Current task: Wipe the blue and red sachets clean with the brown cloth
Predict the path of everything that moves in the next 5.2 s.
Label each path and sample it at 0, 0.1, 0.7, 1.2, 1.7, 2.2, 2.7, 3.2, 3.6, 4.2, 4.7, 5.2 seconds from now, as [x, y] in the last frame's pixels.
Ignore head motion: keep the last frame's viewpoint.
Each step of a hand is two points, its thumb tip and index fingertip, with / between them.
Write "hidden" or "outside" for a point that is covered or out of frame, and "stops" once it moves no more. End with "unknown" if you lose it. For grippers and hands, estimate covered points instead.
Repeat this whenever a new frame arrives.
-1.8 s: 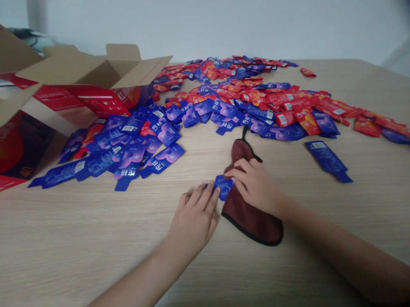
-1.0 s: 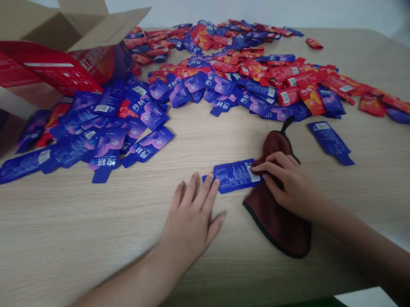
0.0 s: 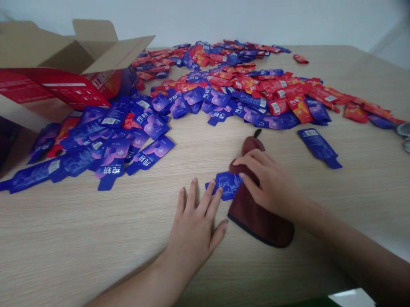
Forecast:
brown cloth with black trim: [259, 200] [248, 209] [249, 211] [268, 203] [286, 206] [271, 215] [254, 187] [298, 177] [306, 178] [300, 182] [303, 182] [289, 186]
blue sachet: [229, 184] [225, 185] [224, 185] [233, 182] [236, 182] [233, 183] [149, 140] [155, 136] stops
blue sachet: [253, 116] [253, 116] [253, 116] [253, 116] [253, 116] [253, 116] [253, 116] [253, 116] [253, 116] [255, 117] [223, 247] [233, 173]
left hand: [221, 222]/[221, 190] [223, 224]/[221, 191] [219, 223]/[221, 190] [221, 221]/[222, 189] [221, 221]/[222, 190] [225, 224]/[222, 190] [159, 158]/[137, 147] [205, 128]/[209, 118] [250, 121]/[256, 115] [249, 111]/[251, 109] [226, 275]/[236, 247] [241, 198]/[238, 169]
right hand: [243, 175]/[232, 169] [228, 187]/[217, 183] [231, 188]/[221, 186] [253, 179]/[242, 178] [268, 175]/[259, 176] [255, 187]/[244, 187] [241, 161]/[229, 161] [296, 147]/[291, 142] [300, 151]/[292, 146] [291, 154]/[284, 149] [292, 153]/[286, 149] [283, 157]/[277, 152]

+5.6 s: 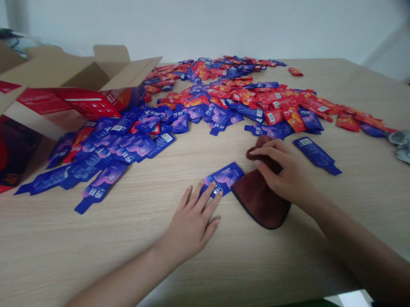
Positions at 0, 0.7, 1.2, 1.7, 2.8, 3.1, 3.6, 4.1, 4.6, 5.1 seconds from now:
brown cloth with black trim: [263, 189] [240, 195] [268, 194] [261, 205] [248, 199] [256, 202] [268, 200] [261, 198] [250, 202] [230, 198]
blue sachet: [222, 180] [213, 183] [224, 181] [222, 182] [216, 180] [221, 178] [223, 179] [223, 182] [220, 185] [205, 190]
left hand: [215, 220]/[221, 196] [216, 218]/[218, 194] [218, 219]/[219, 193] [216, 220]/[219, 194] [217, 222]/[221, 198] [206, 203]/[217, 193] [199, 181]/[205, 170] [207, 212]/[213, 192] stops
right hand: [256, 163]/[245, 158] [224, 173]/[216, 172] [251, 169]/[243, 171] [241, 184]/[233, 187] [238, 175]/[229, 174] [247, 172]/[240, 170] [263, 167]/[257, 165] [257, 159]/[251, 155] [233, 180]/[226, 177] [211, 186]/[205, 185]

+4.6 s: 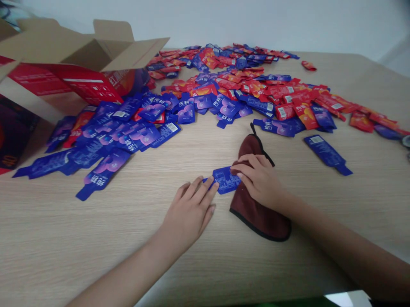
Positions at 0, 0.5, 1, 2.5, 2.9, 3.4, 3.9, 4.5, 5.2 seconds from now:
brown cloth with black trim: [258, 198] [237, 192] [266, 192] [249, 214] [283, 197] [286, 198] [254, 201] [256, 205] [263, 198]
blue sachet: [226, 179] [211, 183] [230, 181] [221, 182] [236, 182] [237, 181] [226, 182] [225, 180] [229, 178]
right hand: [241, 174]/[233, 170] [219, 179]/[212, 177] [247, 165]/[238, 167] [229, 196]/[220, 201] [268, 176]/[256, 178] [267, 178]/[258, 181] [236, 183]/[225, 185] [237, 185]/[224, 185] [245, 179]/[233, 180]

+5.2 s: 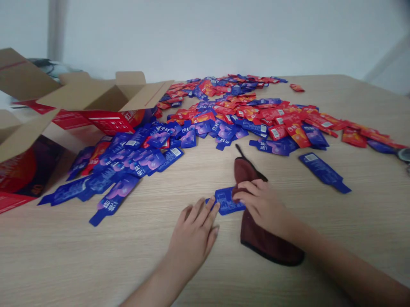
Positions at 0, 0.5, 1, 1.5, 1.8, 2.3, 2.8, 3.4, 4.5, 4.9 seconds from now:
brown cloth with black trim: [264, 220] [289, 220] [299, 217] [302, 220] [303, 220] [298, 224] [264, 234] [254, 224] [276, 235] [279, 238]
blue sachet: [229, 200] [154, 156] hidden hidden hidden hidden hidden hidden hidden hidden
blue sachet: hidden hidden hidden [227, 132] [246, 174] [245, 219] [228, 218] [222, 218] [234, 215] [235, 214]
left hand: [217, 227]/[221, 205] [163, 175]/[152, 166] [193, 147]/[191, 142] [226, 137]/[232, 133] [233, 179]/[239, 172] [232, 230]/[234, 211] [224, 239]/[227, 217] [218, 246]/[225, 220] [220, 249]/[221, 222] [237, 271]/[224, 222]
right hand: [245, 200]/[234, 201] [273, 190]/[264, 189] [287, 187]/[278, 184] [287, 191]/[275, 190] [290, 190]/[278, 188] [286, 190]/[275, 189] [236, 217]/[226, 216] [227, 208]/[220, 206] [253, 216]/[241, 216] [255, 212]/[245, 213]

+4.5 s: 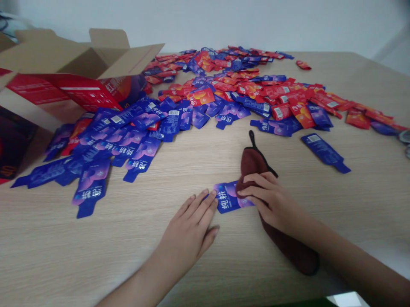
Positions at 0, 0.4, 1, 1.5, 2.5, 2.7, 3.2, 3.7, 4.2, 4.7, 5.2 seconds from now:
brown cloth with black trim: [275, 213] [280, 216] [283, 210] [278, 220] [274, 213] [283, 214] [266, 215] [296, 208] [304, 210] [273, 198] [283, 195]
blue sachet: [232, 195] [234, 194] [237, 194] [232, 195] [231, 193] [234, 192] [223, 194] [241, 191] [237, 179] stops
left hand: [217, 227]/[219, 202] [234, 247]/[222, 202] [228, 235]/[227, 204] [217, 225]/[224, 199] [226, 231]/[223, 199] [225, 234]/[223, 199] [225, 234]/[224, 198] [237, 209]/[227, 182] [229, 174]/[218, 178] [211, 208]/[217, 192] [208, 207]/[218, 190]
right hand: [252, 196]/[239, 196] [255, 192]/[245, 192] [259, 182]/[250, 181] [251, 200]/[240, 202] [246, 195]/[236, 196] [254, 196]/[243, 197] [237, 204]/[228, 206] [266, 181]/[257, 181] [278, 179]/[269, 176] [249, 174]/[239, 167] [260, 175]/[246, 169]

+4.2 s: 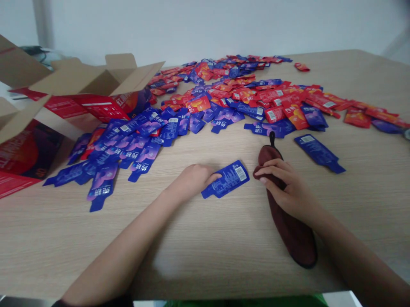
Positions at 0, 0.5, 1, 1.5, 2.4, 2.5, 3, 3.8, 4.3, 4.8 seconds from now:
brown cloth with black trim: [286, 207] [254, 195] [270, 194] [250, 197] [282, 198] [266, 197] [278, 203] [265, 199] [266, 196] [248, 191]
blue sachet: [227, 179] [224, 182] [226, 181] [220, 184] [227, 181] [226, 181] [226, 179] [225, 179] [224, 179] [219, 181]
left hand: [220, 174]/[210, 179] [202, 206]/[209, 191] stops
right hand: [263, 178]/[255, 176] [234, 173]/[225, 167] [249, 175]/[237, 169] [231, 187]/[219, 176] [262, 179]/[248, 169] [249, 180]/[234, 169] [258, 186]/[241, 183] [248, 181]/[233, 176] [248, 179]/[235, 168] [232, 182]/[218, 176]

